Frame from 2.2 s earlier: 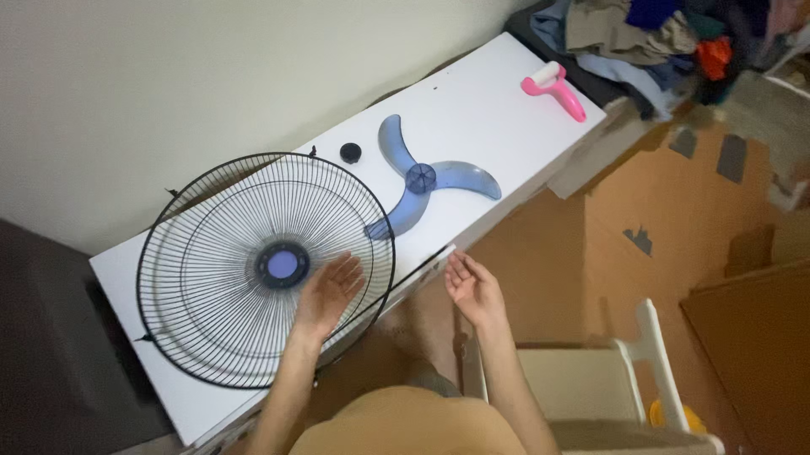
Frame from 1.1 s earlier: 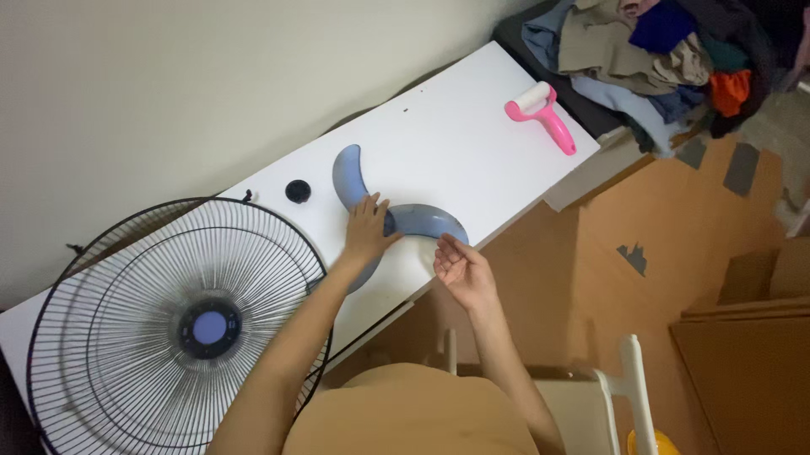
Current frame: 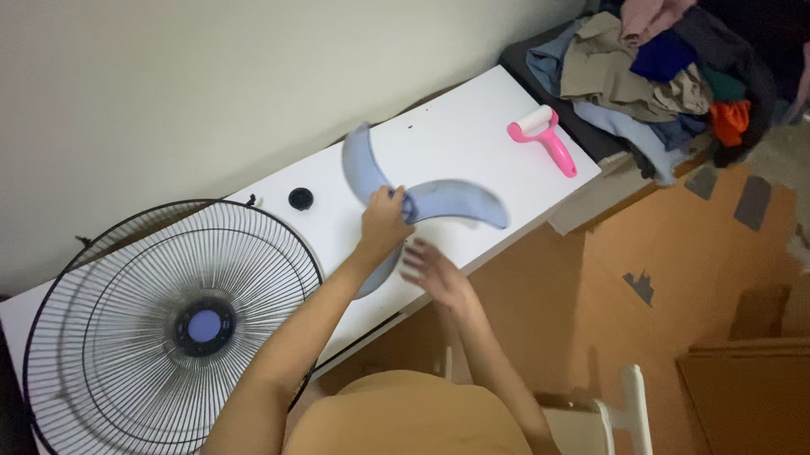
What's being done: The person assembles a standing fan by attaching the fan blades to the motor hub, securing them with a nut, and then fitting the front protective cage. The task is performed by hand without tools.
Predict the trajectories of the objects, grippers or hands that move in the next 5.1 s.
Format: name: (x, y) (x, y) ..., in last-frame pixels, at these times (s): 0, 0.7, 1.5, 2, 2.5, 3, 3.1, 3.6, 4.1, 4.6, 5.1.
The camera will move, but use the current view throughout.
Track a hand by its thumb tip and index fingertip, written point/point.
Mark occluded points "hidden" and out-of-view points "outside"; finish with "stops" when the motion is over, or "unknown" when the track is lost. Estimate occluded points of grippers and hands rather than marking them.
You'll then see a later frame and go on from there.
blue three-blade fan propeller: (400, 207) (299, 233) (158, 426) outside outside outside outside outside outside hidden outside
left hand: (411, 228)/(402, 190) (281, 230)/(297, 194) (220, 363)/(171, 314) outside outside outside outside outside outside outside outside
right hand: (424, 245)/(413, 242) (384, 220)/(345, 225) (284, 289)/(261, 293) outside outside outside outside outside outside outside outside

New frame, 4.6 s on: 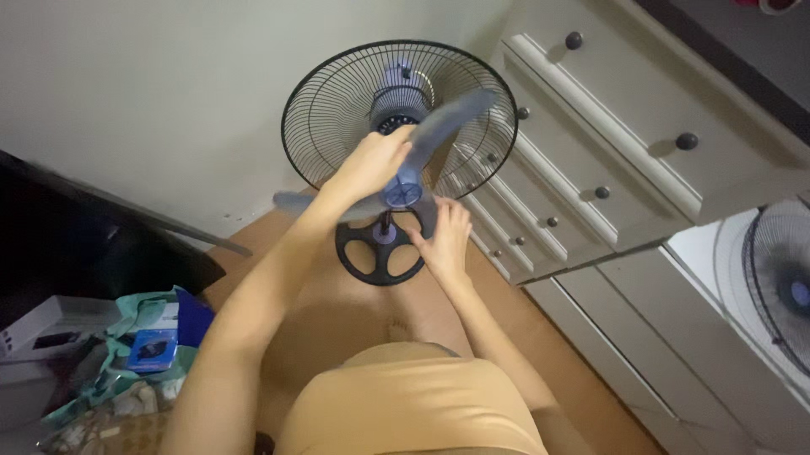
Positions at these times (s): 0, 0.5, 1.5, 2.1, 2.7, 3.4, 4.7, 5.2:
blue three-blade fan propeller: (401, 191) (393, 173) (399, 174) (399, 158) (390, 150) stops
left hand: (409, 145)/(414, 128) (407, 136)/(410, 126) (314, 160)/(308, 142) (319, 144)/(321, 145) (336, 188)/(340, 186) (361, 171)/(362, 164) (371, 164)/(364, 164) (415, 74)/(444, 29)
right hand: (409, 232)/(437, 196) (376, 194)/(417, 162) (381, 182)/(423, 175) (380, 168)/(423, 159) (375, 170)/(410, 135) (374, 167)/(409, 132) (369, 151)/(408, 152) (367, 161)/(405, 143)

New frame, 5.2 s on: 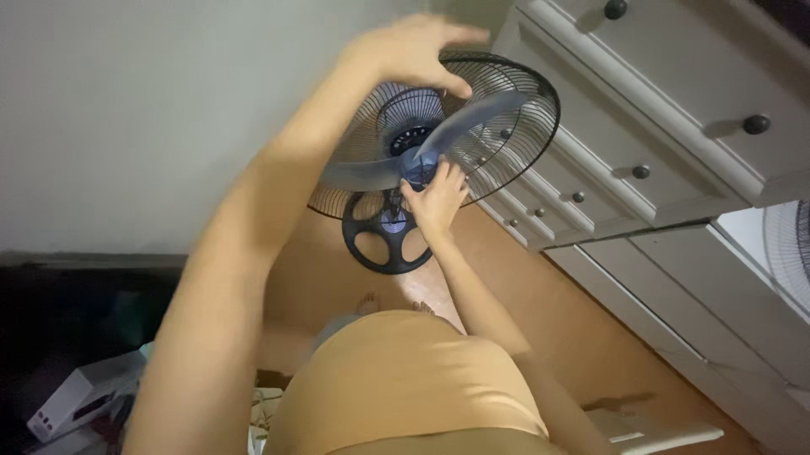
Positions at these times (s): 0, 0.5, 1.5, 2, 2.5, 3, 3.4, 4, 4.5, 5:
blue three-blade fan propeller: (420, 166) (422, 167) (431, 166) (434, 166) (430, 167) (434, 166) (436, 166) (435, 167) (470, 208) (535, 221)
standing fan with black rear cage: (413, 134) (427, 137) (428, 134) (432, 137) stops
left hand: (462, 100)/(489, 41) (465, 86)/(484, 61) (488, 70)/(501, 47) (493, 70)/(504, 49) (487, 79)/(501, 54) (493, 69)/(505, 47) (495, 72)/(506, 50) (496, 71)/(507, 50) (494, 68)/(494, 53) (486, 67)/(472, 63)
right hand: (403, 184)/(441, 158) (412, 185)/(430, 151) (412, 171)/(450, 165) (414, 173)/(452, 163) (410, 179)/(452, 157) (414, 176)/(454, 160) (415, 176)/(455, 162) (417, 179)/(455, 163) (455, 226)/(485, 200) (579, 225)/(527, 205)

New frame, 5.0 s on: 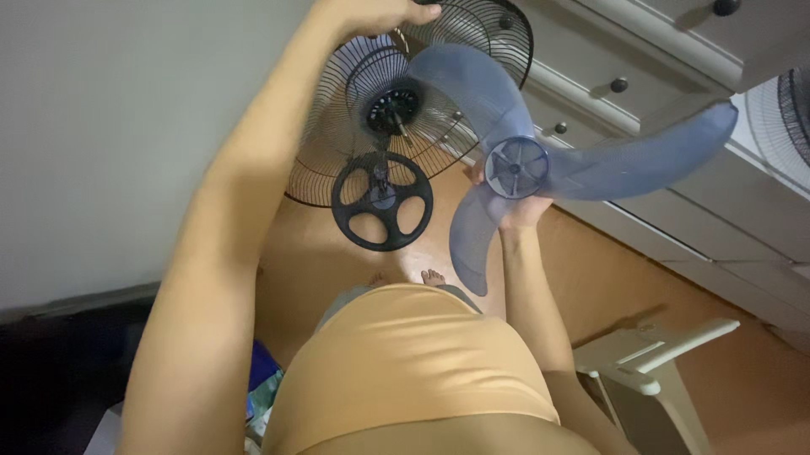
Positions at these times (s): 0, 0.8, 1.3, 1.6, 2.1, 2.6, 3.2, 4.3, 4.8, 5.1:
blue three-blade fan propeller: (516, 168) (479, 185) (479, 185) (500, 186) (515, 195) (510, 192) (504, 187) (529, 192) (621, 157) (635, 156)
standing fan with black rear cage: (392, 107) (396, 108) (403, 106) (403, 106) (403, 106) (403, 106) (399, 106) (408, 106) stops
right hand: (562, 163)/(506, 154) (520, 175)/(480, 166) (525, 185)/(486, 167) (541, 190)/(499, 170) (551, 196)/(515, 178) (547, 197)/(511, 175) (541, 189)/(505, 173) (541, 182)/(508, 167) (562, 165)/(545, 173) (563, 166)/(545, 178)

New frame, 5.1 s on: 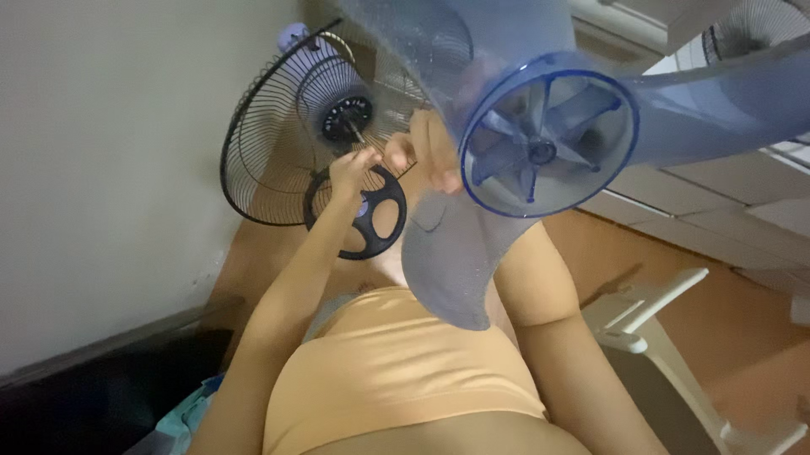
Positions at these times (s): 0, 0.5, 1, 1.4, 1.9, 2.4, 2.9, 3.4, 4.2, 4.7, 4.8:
blue three-blade fan propeller: (548, 139) (529, 126) (421, 161) (370, 159) (347, 164) (345, 158) (347, 160) (353, 170) (352, 162) (348, 161) (346, 165)
standing fan with black rear cage: (347, 118) (342, 114) (306, 133) stops
left hand: (369, 149)/(375, 152) (370, 145)/(375, 147) (365, 146)/(376, 150) (343, 166)/(349, 159) (324, 182)/(331, 172) (322, 170)/(338, 166) (321, 155)/(327, 152) (341, 148)/(341, 154) (328, 150)/(327, 158) (341, 188)/(326, 163) (343, 190)/(328, 161)
right hand: (483, 158)/(470, 172) (514, 146)/(493, 116) (409, 175)/(429, 153) (356, 174)/(385, 156) (329, 179)/(366, 157) (333, 173)/(368, 152) (348, 160)/(363, 164) (361, 173)/(364, 171) (349, 159)/(347, 158) (346, 166)/(346, 163) (345, 169)/(344, 167)

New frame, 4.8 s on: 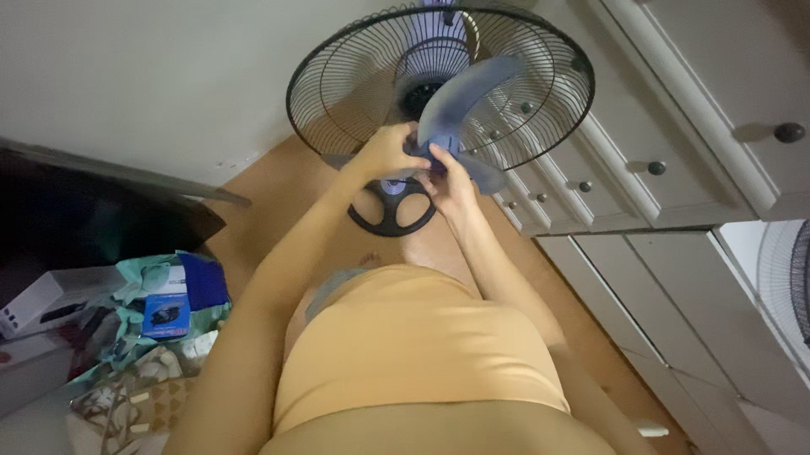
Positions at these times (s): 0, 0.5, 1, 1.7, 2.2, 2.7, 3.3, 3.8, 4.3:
blue three-blade fan propeller: (438, 145) (435, 144) (436, 148) (436, 142) (433, 138) (433, 132) (434, 130) (433, 126) (436, 122)
left hand: (426, 166)/(425, 133) (427, 163)/(426, 136) (428, 164)/(425, 137) (426, 158)/(423, 131) (423, 152)/(417, 128) (425, 148)/(415, 125) (425, 146)/(412, 128) (424, 144)/(409, 117) (427, 138)/(411, 114)
right hand: (435, 148)/(431, 147) (432, 146)/(427, 146) (436, 148)/(430, 149) (463, 146)/(443, 149) (480, 149)/(487, 136) (450, 148)/(458, 125) (451, 145)/(457, 120) (450, 143)/(457, 117) (455, 138)/(466, 117)

